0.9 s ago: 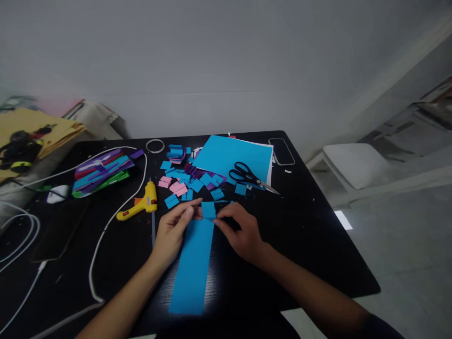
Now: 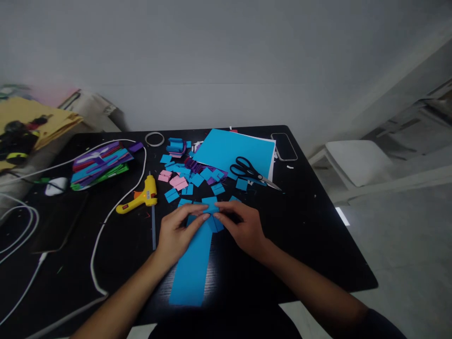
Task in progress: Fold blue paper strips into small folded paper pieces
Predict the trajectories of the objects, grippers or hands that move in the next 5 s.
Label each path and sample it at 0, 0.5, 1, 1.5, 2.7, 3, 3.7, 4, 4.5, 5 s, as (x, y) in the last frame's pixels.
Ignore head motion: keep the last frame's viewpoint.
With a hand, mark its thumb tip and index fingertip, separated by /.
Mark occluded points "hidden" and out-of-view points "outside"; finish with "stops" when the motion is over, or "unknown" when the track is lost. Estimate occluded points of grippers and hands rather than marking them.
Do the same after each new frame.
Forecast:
narrow blue paper strip: (213, 213) (215, 229) (215, 243) (214, 245) (215, 249) (212, 248) (217, 245) (221, 249) (219, 235) (224, 235)
left hand: (208, 216)/(206, 208) (209, 222)/(209, 222) (211, 224)/(211, 227) (211, 221)/(210, 225) (214, 223)/(212, 228) (212, 223)/(209, 226) (212, 220)/(211, 224) (210, 226)/(210, 229) (211, 221)/(215, 211) (212, 222)/(216, 213)
right hand: (216, 215)/(214, 208) (216, 221)/(215, 222) (216, 227)/(217, 228) (213, 225)/(215, 226) (215, 227)/(217, 226) (222, 225)/(222, 225) (213, 225)/(217, 225) (214, 229)/(217, 229) (215, 218)/(217, 217) (217, 213)/(213, 212)

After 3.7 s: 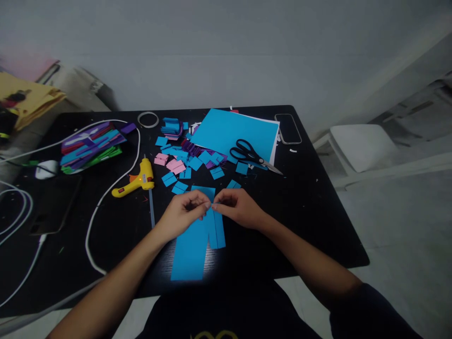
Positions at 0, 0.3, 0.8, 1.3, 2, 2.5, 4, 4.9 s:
narrow blue paper strip: (215, 227) (220, 231) (218, 218) (223, 218) (213, 199) (211, 199) (214, 214) (213, 223)
left hand: (210, 204)/(209, 208) (209, 210)/(209, 213) (209, 205)/(213, 195) (211, 206)/(214, 197) (208, 199)/(207, 199) (206, 198)/(205, 195) (206, 196)/(204, 196) (212, 199)/(210, 207)
right hand: (212, 208)/(216, 209) (212, 212)/(215, 212) (213, 201)/(216, 201) (216, 197)/(212, 196) (214, 201)/(213, 198) (212, 201)/(219, 194) (218, 200)/(211, 191) (212, 201)/(217, 203)

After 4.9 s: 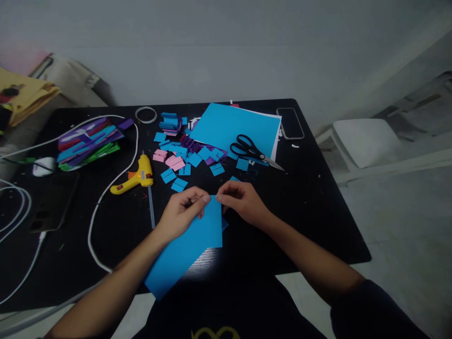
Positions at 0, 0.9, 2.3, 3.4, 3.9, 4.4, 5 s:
narrow blue paper strip: (213, 219) (202, 208) (214, 214) (213, 222) (213, 212) (214, 214) (213, 203)
left hand: (211, 196)/(210, 204) (206, 194)/(206, 203) (214, 202)/(207, 214) (212, 201)/(211, 206) (207, 191)/(206, 196) (208, 196)/(206, 199) (202, 189)/(206, 193)
right hand: (212, 198)/(217, 200) (216, 198)/(211, 186) (222, 189)/(215, 186) (215, 203)/(217, 204) (209, 202)/(219, 208) (209, 201)/(216, 207) (216, 192)/(216, 191)

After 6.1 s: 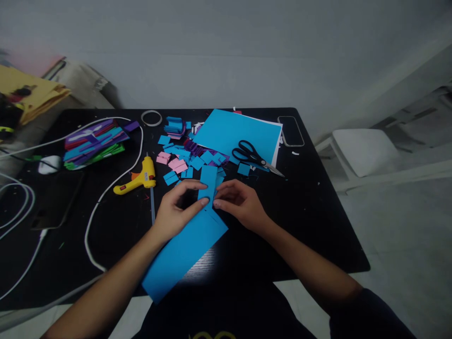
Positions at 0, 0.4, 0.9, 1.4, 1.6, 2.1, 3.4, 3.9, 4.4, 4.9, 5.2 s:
narrow blue paper strip: (207, 188) (209, 192) (211, 196) (212, 195) (212, 192) (214, 191) (212, 192) (212, 191) (211, 204) (211, 193) (212, 204)
left hand: (206, 199)/(206, 188) (207, 203)/(200, 181) (209, 201)/(207, 193) (210, 199)/(206, 193) (212, 201)/(208, 193) (215, 203)/(208, 200) (207, 196)/(206, 201) (207, 195)/(206, 201) (204, 200)/(209, 196) (208, 201)/(208, 198) (207, 201)/(211, 199)
right hand: (214, 205)/(217, 190) (212, 206)/(212, 196) (211, 204)/(215, 198) (213, 200)/(213, 194) (214, 198)/(215, 192) (215, 197)/(215, 191) (210, 200)/(217, 203) (209, 206)/(215, 200) stops

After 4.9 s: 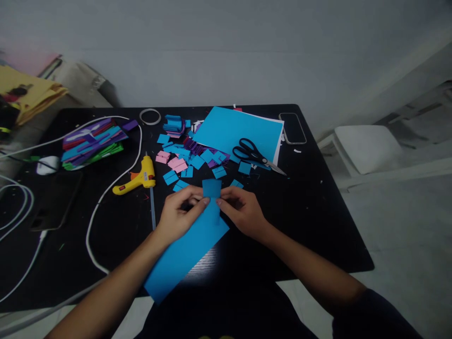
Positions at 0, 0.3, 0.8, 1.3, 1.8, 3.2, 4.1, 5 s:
narrow blue paper strip: (211, 193) (213, 204) (214, 212) (211, 208) (210, 204) (213, 203) (209, 207) (214, 207)

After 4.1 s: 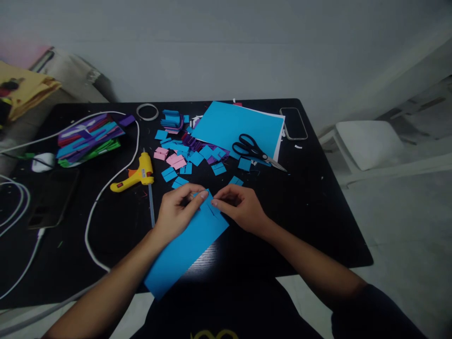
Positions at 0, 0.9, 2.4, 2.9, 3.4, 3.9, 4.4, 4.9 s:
narrow blue paper strip: (208, 203) (213, 203) (213, 206) (214, 205) (212, 201) (210, 195) (207, 194) (210, 196)
left hand: (206, 193)/(206, 194) (211, 196)/(208, 199) (210, 197)/(210, 196) (209, 197)/(210, 196) (208, 194)/(206, 187) (205, 192)/(207, 186) (212, 201)/(210, 185) (211, 204)/(213, 188)
right hand: (211, 202)/(214, 200) (214, 195)/(216, 191) (213, 198)/(214, 194) (214, 196)/(214, 195) (213, 196)/(219, 194) (214, 193)/(216, 195) (215, 192)/(216, 194) (217, 189)/(217, 192)

